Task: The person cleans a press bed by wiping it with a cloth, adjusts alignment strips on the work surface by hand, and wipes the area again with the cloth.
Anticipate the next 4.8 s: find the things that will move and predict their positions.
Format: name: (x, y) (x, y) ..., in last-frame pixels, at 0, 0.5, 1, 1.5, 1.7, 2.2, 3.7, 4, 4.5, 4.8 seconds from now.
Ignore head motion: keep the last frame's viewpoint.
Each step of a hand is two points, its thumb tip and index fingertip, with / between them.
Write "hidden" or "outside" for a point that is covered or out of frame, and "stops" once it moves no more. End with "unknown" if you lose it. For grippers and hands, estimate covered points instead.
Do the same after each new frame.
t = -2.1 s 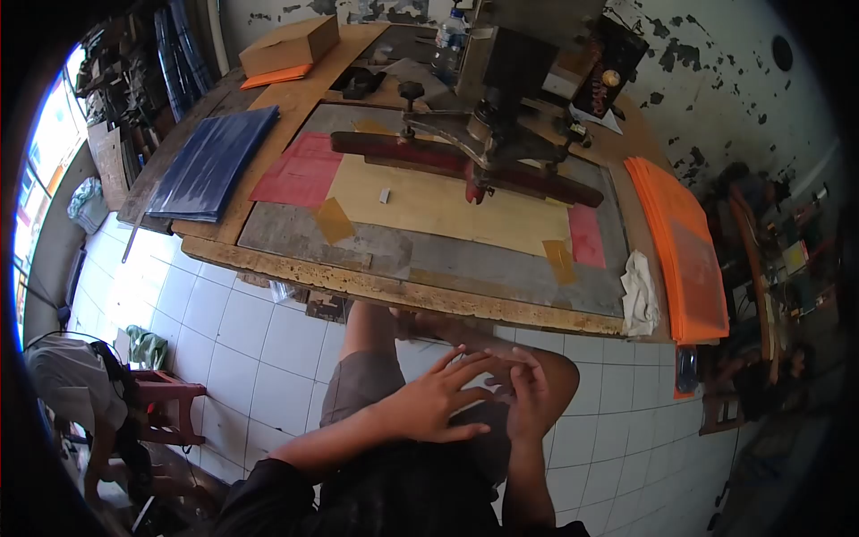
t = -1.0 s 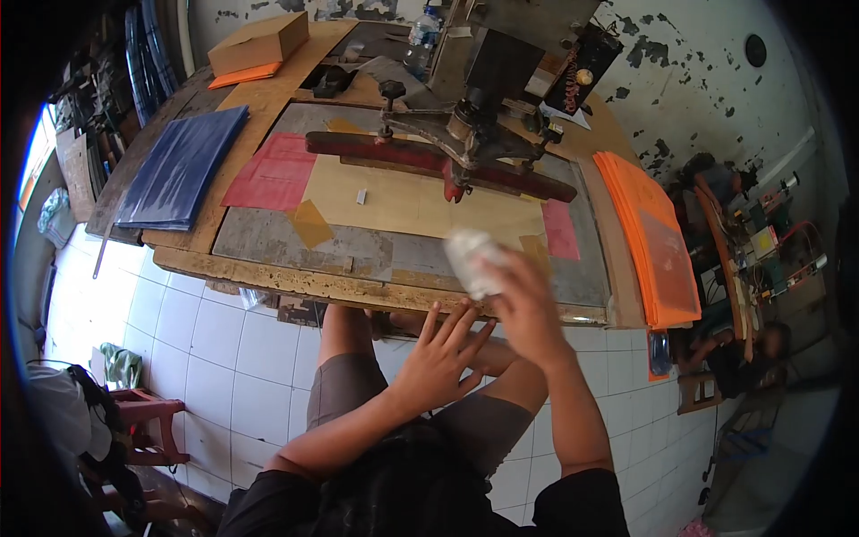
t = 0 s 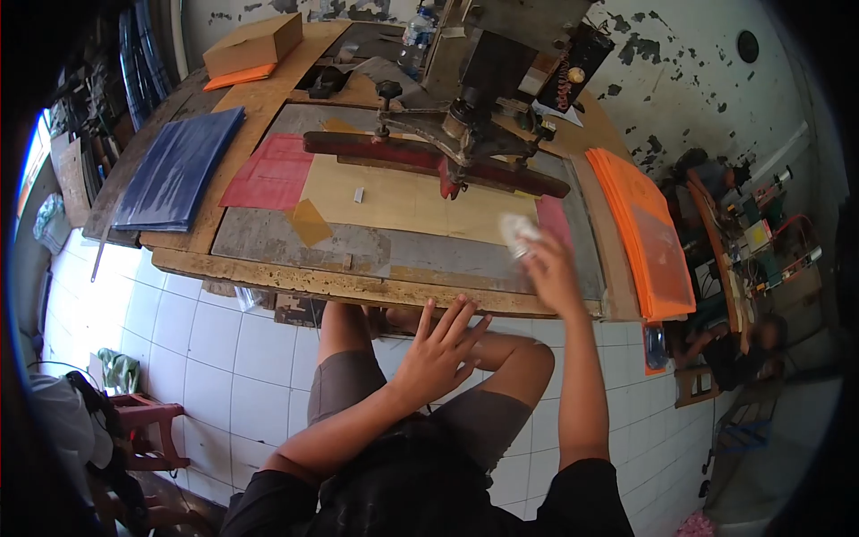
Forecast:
white cloth: (519, 234) (551, 247) (553, 248) (553, 247) (551, 246) (550, 244) (499, 238) (469, 253) (477, 259) (497, 244)
left hand: (475, 362)/(488, 318) (472, 360)/(488, 322) (468, 359)/(485, 326) (473, 359)/(487, 327) (472, 359)/(485, 327) (461, 335)/(468, 303) (452, 308)/(444, 265) (451, 308)/(444, 265) (451, 309)/(436, 253) (453, 309)/(438, 251)
right hand: (526, 259)/(521, 239) (551, 262)/(555, 249) (550, 263)/(554, 251) (549, 264)/(553, 251) (549, 263)/(554, 251) (549, 263)/(553, 251) (503, 271)/(499, 246) (477, 287)/(470, 260) (488, 296)/(477, 273) (497, 278)/(490, 259)

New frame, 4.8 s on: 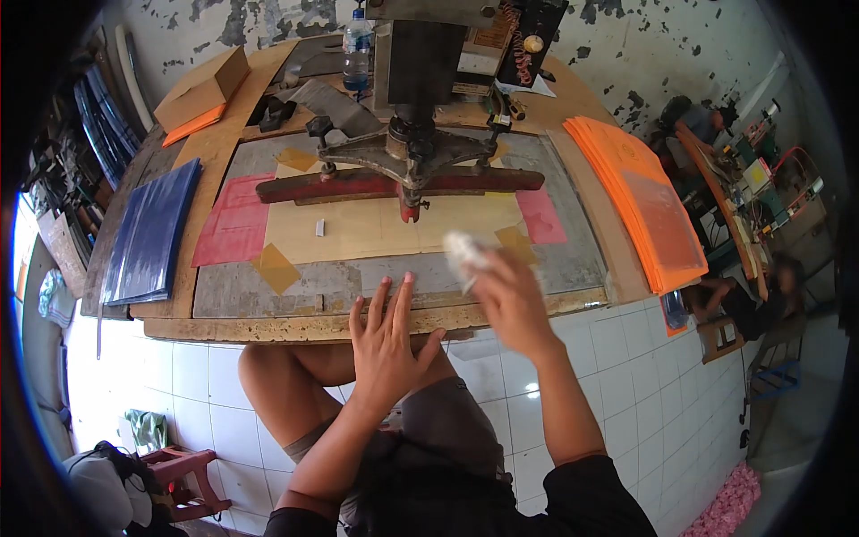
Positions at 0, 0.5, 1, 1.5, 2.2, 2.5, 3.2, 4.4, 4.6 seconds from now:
white cloth: (468, 258) (449, 268) (469, 313) (490, 247) (543, 254) (434, 315) (523, 239) (543, 269) (537, 263)
left hand: (437, 332)/(407, 277) (438, 330)/(406, 276) (434, 332)/(417, 289) (428, 323)/(413, 285) (396, 292)/(403, 258) (397, 291)/(401, 255) (416, 313)/(424, 276) (413, 298)/(409, 257) (422, 312)/(429, 272)
right hand: (479, 290)/(468, 272) (468, 301)/(451, 281) (484, 348)/(470, 328) (492, 276)/(490, 250) (534, 283)/(536, 262) (449, 350)/(431, 327) (517, 267)/(520, 244) (535, 295)/(533, 272) (537, 284)/(535, 263)

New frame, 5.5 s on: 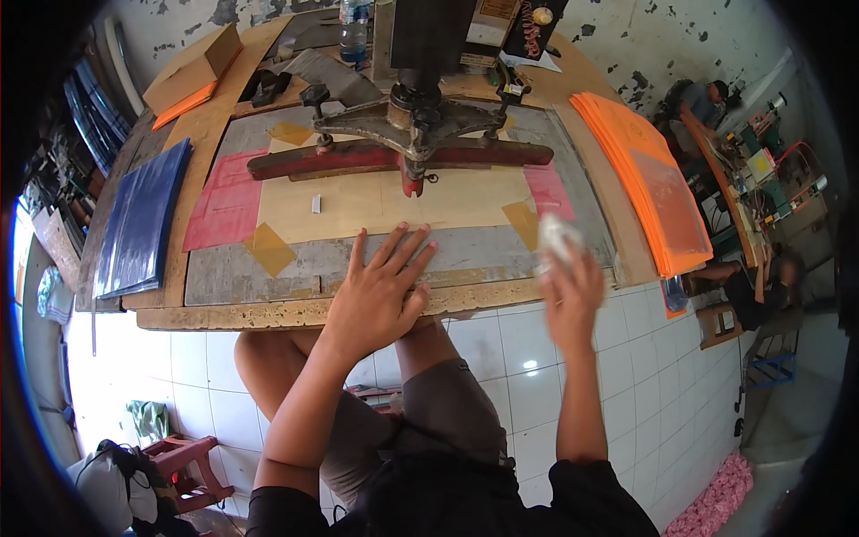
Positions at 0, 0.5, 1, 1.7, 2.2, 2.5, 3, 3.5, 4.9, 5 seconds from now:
white cloth: (557, 243) (562, 248) (511, 262) (514, 258) (517, 259) (516, 258) (513, 252) (533, 256) (560, 247) (576, 243)
small dark ring: (432, 179) (432, 179) (432, 179) (430, 239) hidden hidden hidden hidden hidden hidden
left hand: (418, 289)/(430, 245) (421, 286)/(428, 240) (423, 274)/(423, 233) (433, 243)/(430, 235) (371, 132)/(376, 122) (373, 195)/(376, 176) (436, 293)/(437, 254) (421, 294)/(436, 250) (426, 300)/(437, 251) (426, 299)/(439, 250)
right hand: (548, 276)/(547, 252) (549, 281)/(553, 256) (499, 294)/(500, 269) (500, 292)/(502, 268) (500, 293)/(502, 269) (500, 293)/(502, 268) (500, 284)/(506, 262) (518, 291)/(522, 268) (561, 265)/(566, 243) (573, 259)/(580, 238)

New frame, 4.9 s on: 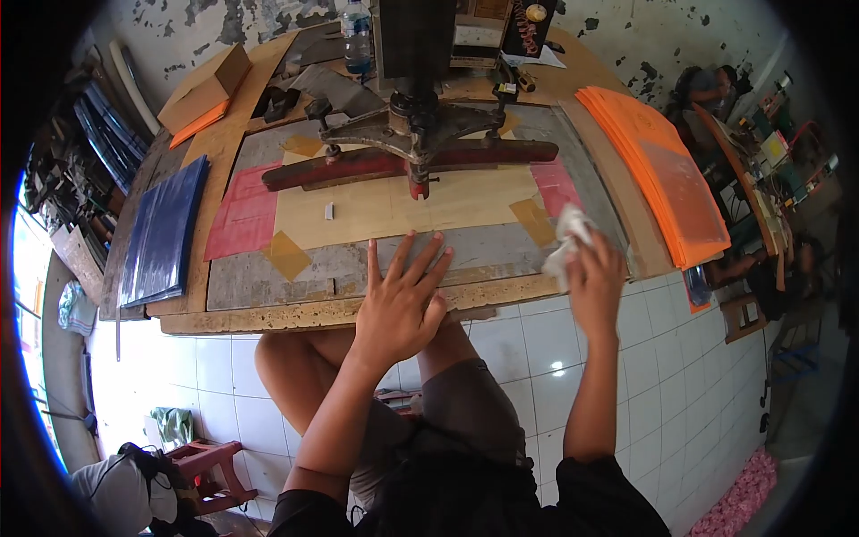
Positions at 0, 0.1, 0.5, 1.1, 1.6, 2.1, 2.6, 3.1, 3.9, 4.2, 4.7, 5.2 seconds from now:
white cloth: (569, 242) (586, 237) (510, 228) (541, 241) (550, 293) (644, 335) (590, 282) (526, 235) (503, 203) (557, 198) (550, 179) (422, 247)
left hand: (435, 298)/(445, 250) (436, 297)/(447, 249) (443, 296)/(443, 250) (453, 315)/(449, 263) (448, 340)/(464, 307) (448, 379)/(445, 351) (439, 300)/(424, 270) (433, 337)/(428, 299) (429, 339)/(424, 303) (445, 329)/(425, 286) (454, 330)/(443, 289) (451, 337)/(439, 294)
right hand: (571, 259)/(575, 237) (584, 253)/(590, 232) (516, 251)/(511, 221) (533, 275)/(535, 242) (555, 317)/(546, 296) (632, 339)/(635, 314) (572, 306)/(588, 276) (510, 272)/(527, 229) (510, 227)/(503, 204) (559, 223)/(560, 202) (546, 200)/(548, 181) (454, 281)/(426, 259)

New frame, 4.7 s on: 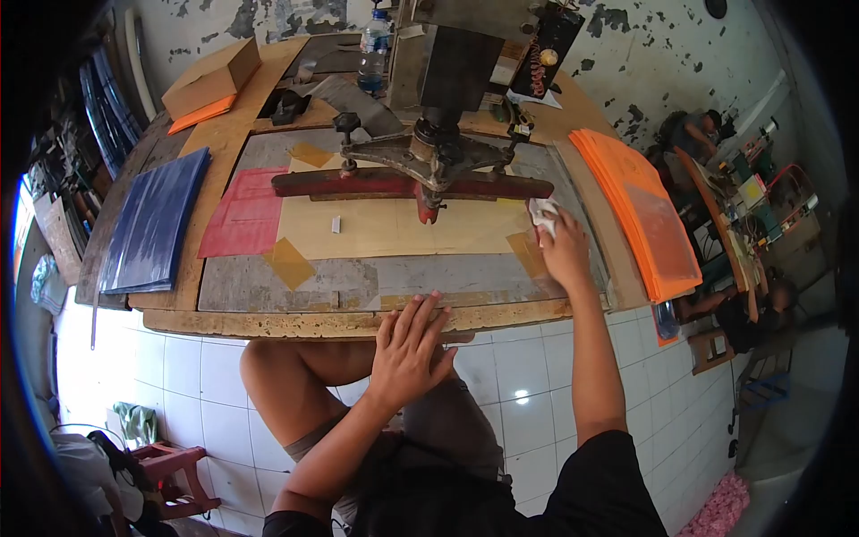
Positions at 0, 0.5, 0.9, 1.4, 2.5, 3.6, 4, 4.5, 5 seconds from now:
white cloth: (544, 215) (427, 269) (430, 299) (478, 285) (530, 247) (518, 237) (562, 257) (560, 273) (542, 285)
left hand: (450, 350)/(444, 310) (446, 356)/(440, 314) (444, 354)/(440, 318) (446, 356)/(422, 307) (438, 354)/(436, 309) (444, 310)/(437, 265) (432, 310)/(434, 262) (435, 310)/(431, 261) (438, 307)/(428, 257)
right hand: (538, 234)/(541, 217) (455, 303)/(431, 281) (463, 334)/(429, 316) (496, 321)/(480, 289) (528, 277)/(524, 253) (508, 272)/(513, 241) (555, 290)/(557, 256) (557, 306)/(559, 273) (544, 320)/(542, 286)

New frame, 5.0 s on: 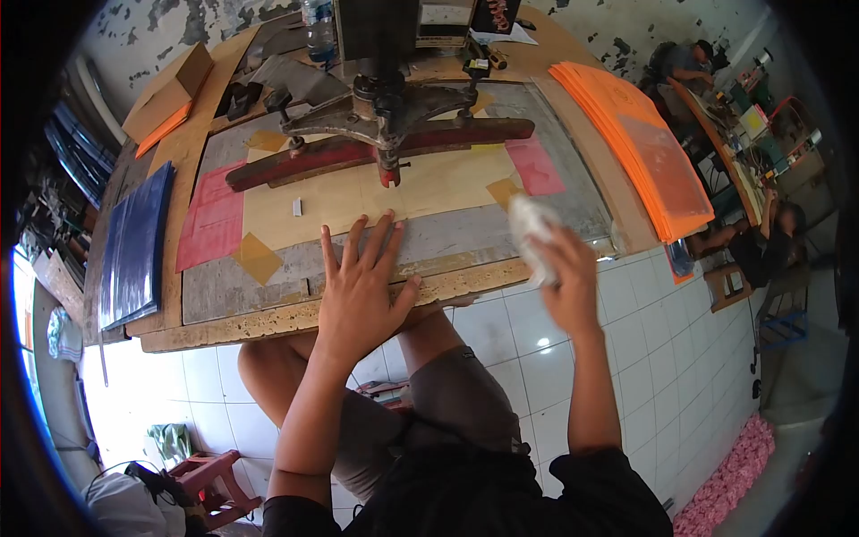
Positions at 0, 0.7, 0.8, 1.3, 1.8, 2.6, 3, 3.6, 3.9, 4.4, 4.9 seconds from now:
white cloth: (533, 236) (447, 282) (470, 270) (444, 296) (491, 272) (482, 270) (458, 295) (538, 206) stops
left hand: (413, 279)/(394, 225) (406, 290)/(419, 242) (407, 292)/(420, 241) (406, 290)/(419, 242) (404, 287)/(417, 238) (409, 287)/(418, 240) (413, 286)/(419, 238) (482, 414)/(473, 380) (471, 435)/(461, 415) unknown
right hand: (541, 276)/(533, 238) (456, 326)/(428, 296) (488, 305)/(465, 275) (450, 338)/(425, 311) (493, 313)/(476, 278) (498, 305)/(478, 274) (476, 332)/(448, 304) (538, 233)/(538, 206) stops

